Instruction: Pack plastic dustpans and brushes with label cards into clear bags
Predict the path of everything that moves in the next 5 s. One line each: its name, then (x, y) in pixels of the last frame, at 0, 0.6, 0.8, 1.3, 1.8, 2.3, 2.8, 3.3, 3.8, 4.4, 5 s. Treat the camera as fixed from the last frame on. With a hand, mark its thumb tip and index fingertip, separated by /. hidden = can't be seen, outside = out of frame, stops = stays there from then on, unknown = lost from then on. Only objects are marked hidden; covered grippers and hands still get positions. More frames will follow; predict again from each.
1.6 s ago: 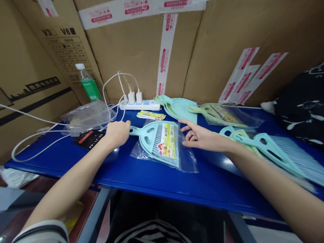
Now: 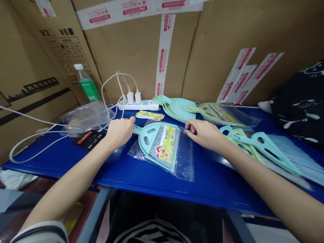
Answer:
light blue dustpan and brush set in clear bag with label: (159, 144) (161, 145) (162, 145) (162, 143) (161, 144) (162, 145) (162, 144) (164, 144) (166, 145) stops
left hand: (130, 125)/(129, 125) (139, 128)/(137, 129) (139, 128)/(138, 130) (140, 130)/(143, 128) (141, 130)/(139, 130) (142, 132)/(144, 131) (138, 135)/(136, 139) (144, 132)/(141, 135) (143, 138)/(145, 138) (144, 170)/(156, 131) (143, 154)/(152, 134)
right hand: (187, 130)/(187, 133) (187, 130)/(184, 133) (190, 131)/(187, 135) (194, 138)/(195, 141) (197, 144)/(199, 146) (193, 143)/(194, 147) (182, 137)/(191, 141) (185, 150)/(202, 152) (186, 149)/(201, 151) (188, 153)/(208, 154) (188, 157)/(203, 152)

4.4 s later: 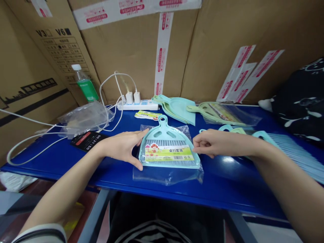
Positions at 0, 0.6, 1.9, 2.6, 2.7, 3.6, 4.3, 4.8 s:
left hand: (144, 171)/(155, 131) (143, 155)/(151, 134) (149, 146)/(144, 152) (154, 149)/(145, 154) (154, 149)/(144, 153) (145, 144)/(153, 150) (144, 147)/(165, 151) (147, 148)/(164, 151)
right hand: (188, 153)/(208, 154) (188, 158)/(203, 152) (182, 152)/(185, 156) (182, 154)/(176, 154) (182, 154)/(177, 154) (184, 148)/(188, 152) (186, 144)/(196, 149) (171, 153)/(169, 159)

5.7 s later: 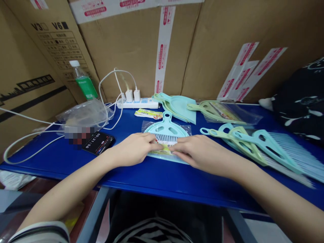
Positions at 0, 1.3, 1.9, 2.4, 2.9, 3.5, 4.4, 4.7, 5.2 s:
left hand: (146, 148)/(161, 150) (147, 147)/(162, 147) (143, 143)/(154, 149) (135, 138)/(143, 146) (143, 140)/(140, 144) stops
right hand: (174, 151)/(172, 156) (173, 151)/(165, 153) (179, 150)/(177, 157) (185, 150)/(190, 160) (190, 147)/(199, 157) (192, 148)/(190, 148) (193, 146)/(190, 148) (184, 142)/(186, 147) (183, 147)/(195, 153)

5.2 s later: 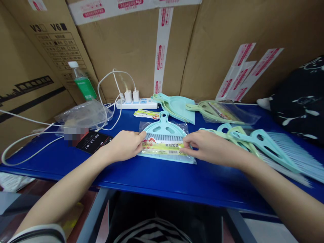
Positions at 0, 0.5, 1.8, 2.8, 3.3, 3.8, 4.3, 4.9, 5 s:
right hand: (182, 147)/(194, 153) (189, 149)/(194, 151) (188, 142)/(189, 146) (191, 143)/(185, 142) (186, 140)/(186, 143) stops

